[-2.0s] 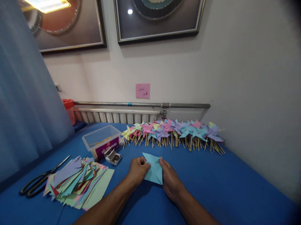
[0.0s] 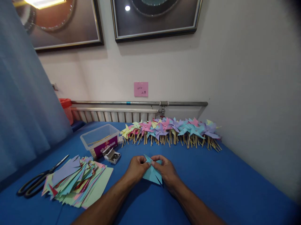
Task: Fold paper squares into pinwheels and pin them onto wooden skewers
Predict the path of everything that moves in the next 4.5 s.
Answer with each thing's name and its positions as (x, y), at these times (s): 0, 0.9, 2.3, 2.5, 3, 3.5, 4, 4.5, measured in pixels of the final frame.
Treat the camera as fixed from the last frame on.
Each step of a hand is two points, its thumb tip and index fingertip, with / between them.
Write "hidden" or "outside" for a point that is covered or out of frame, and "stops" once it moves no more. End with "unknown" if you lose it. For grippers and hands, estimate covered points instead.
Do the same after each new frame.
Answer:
light blue pinwheel paper: (153, 170) (154, 168) (148, 160) stops
left hand: (152, 163)/(146, 165) (153, 162)/(146, 166) (146, 157)/(142, 158) (148, 158)/(143, 160) (148, 158)/(142, 160) (151, 160)/(145, 163) (151, 160)/(146, 162) (150, 158)/(145, 161)
right hand: (150, 161)/(152, 160) (153, 158)/(155, 159) (152, 158)/(153, 146) (151, 158)/(150, 151) (151, 160)/(151, 161) (153, 157)/(156, 163) (153, 159)/(157, 165) (152, 158)/(156, 151)

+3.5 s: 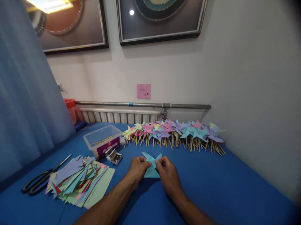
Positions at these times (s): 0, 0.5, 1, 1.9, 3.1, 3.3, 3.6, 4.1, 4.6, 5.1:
light blue pinwheel paper: (152, 166) (153, 165) (152, 164) (148, 161) (150, 160) (149, 159) (149, 160) (150, 159) (153, 162) (153, 162)
left hand: (153, 162)/(147, 165) (153, 162)/(148, 164) (152, 160)/(147, 163) (147, 157)/(141, 158) (151, 160)/(145, 161) (150, 159)/(144, 161) (151, 160)/(147, 159) (151, 159)/(146, 160) (153, 160)/(146, 162) (153, 161)/(149, 162)
right hand: (155, 159)/(158, 166) (155, 161)/(159, 167) (154, 160)/(158, 153) (153, 168)/(152, 158) (152, 164)/(154, 171) (152, 164)/(153, 170) (153, 163)/(154, 171) (153, 163)/(154, 169) (154, 158)/(158, 165) (153, 161)/(155, 165)

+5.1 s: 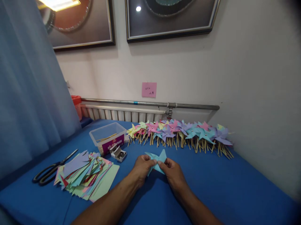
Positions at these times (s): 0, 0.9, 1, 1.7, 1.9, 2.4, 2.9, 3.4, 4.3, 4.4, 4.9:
small metal pin: hidden hidden (143, 167) hidden hidden hidden hidden (157, 165) stops
left hand: (158, 160)/(154, 162) (150, 154)/(149, 158) (144, 152)/(143, 155) (141, 167)/(144, 167) (141, 166)/(144, 167) (143, 163)/(144, 165) (142, 163)/(144, 165) (159, 165)/(157, 165) (157, 163)/(156, 164) stops
right hand: (158, 160)/(159, 165) (160, 159)/(158, 160) (161, 158)/(159, 159) (162, 157)/(161, 159) (162, 157)/(160, 159) (162, 158)/(160, 159) (162, 158)/(160, 159) (160, 159)/(158, 158) (159, 159)/(157, 161) stops

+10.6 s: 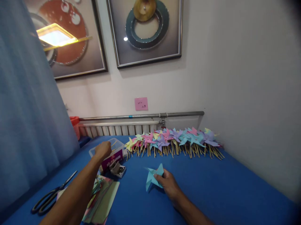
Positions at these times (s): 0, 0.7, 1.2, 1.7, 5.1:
light blue pinwheel paper: (154, 176) (158, 170) (157, 168) (157, 170) (163, 164)
wooden skewer: hidden (143, 165) (146, 167) (149, 173) outside
left hand: (108, 148)/(108, 149) (141, 168)/(144, 169) (145, 168)/(147, 171) (149, 173)/(150, 176) outside
right hand: (153, 173)/(153, 173) (157, 168)/(158, 167) (155, 167)/(157, 166) (156, 167)/(158, 167) (162, 163)/(166, 164)

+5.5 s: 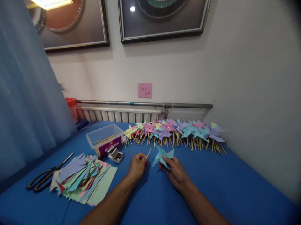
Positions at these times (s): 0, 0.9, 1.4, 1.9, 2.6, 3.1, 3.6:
wooden skewer: (147, 157) (151, 164) (151, 164) hidden hidden hidden hidden
left hand: (148, 153)/(146, 157) (153, 166)/(153, 168) (155, 164)/(152, 168) stops

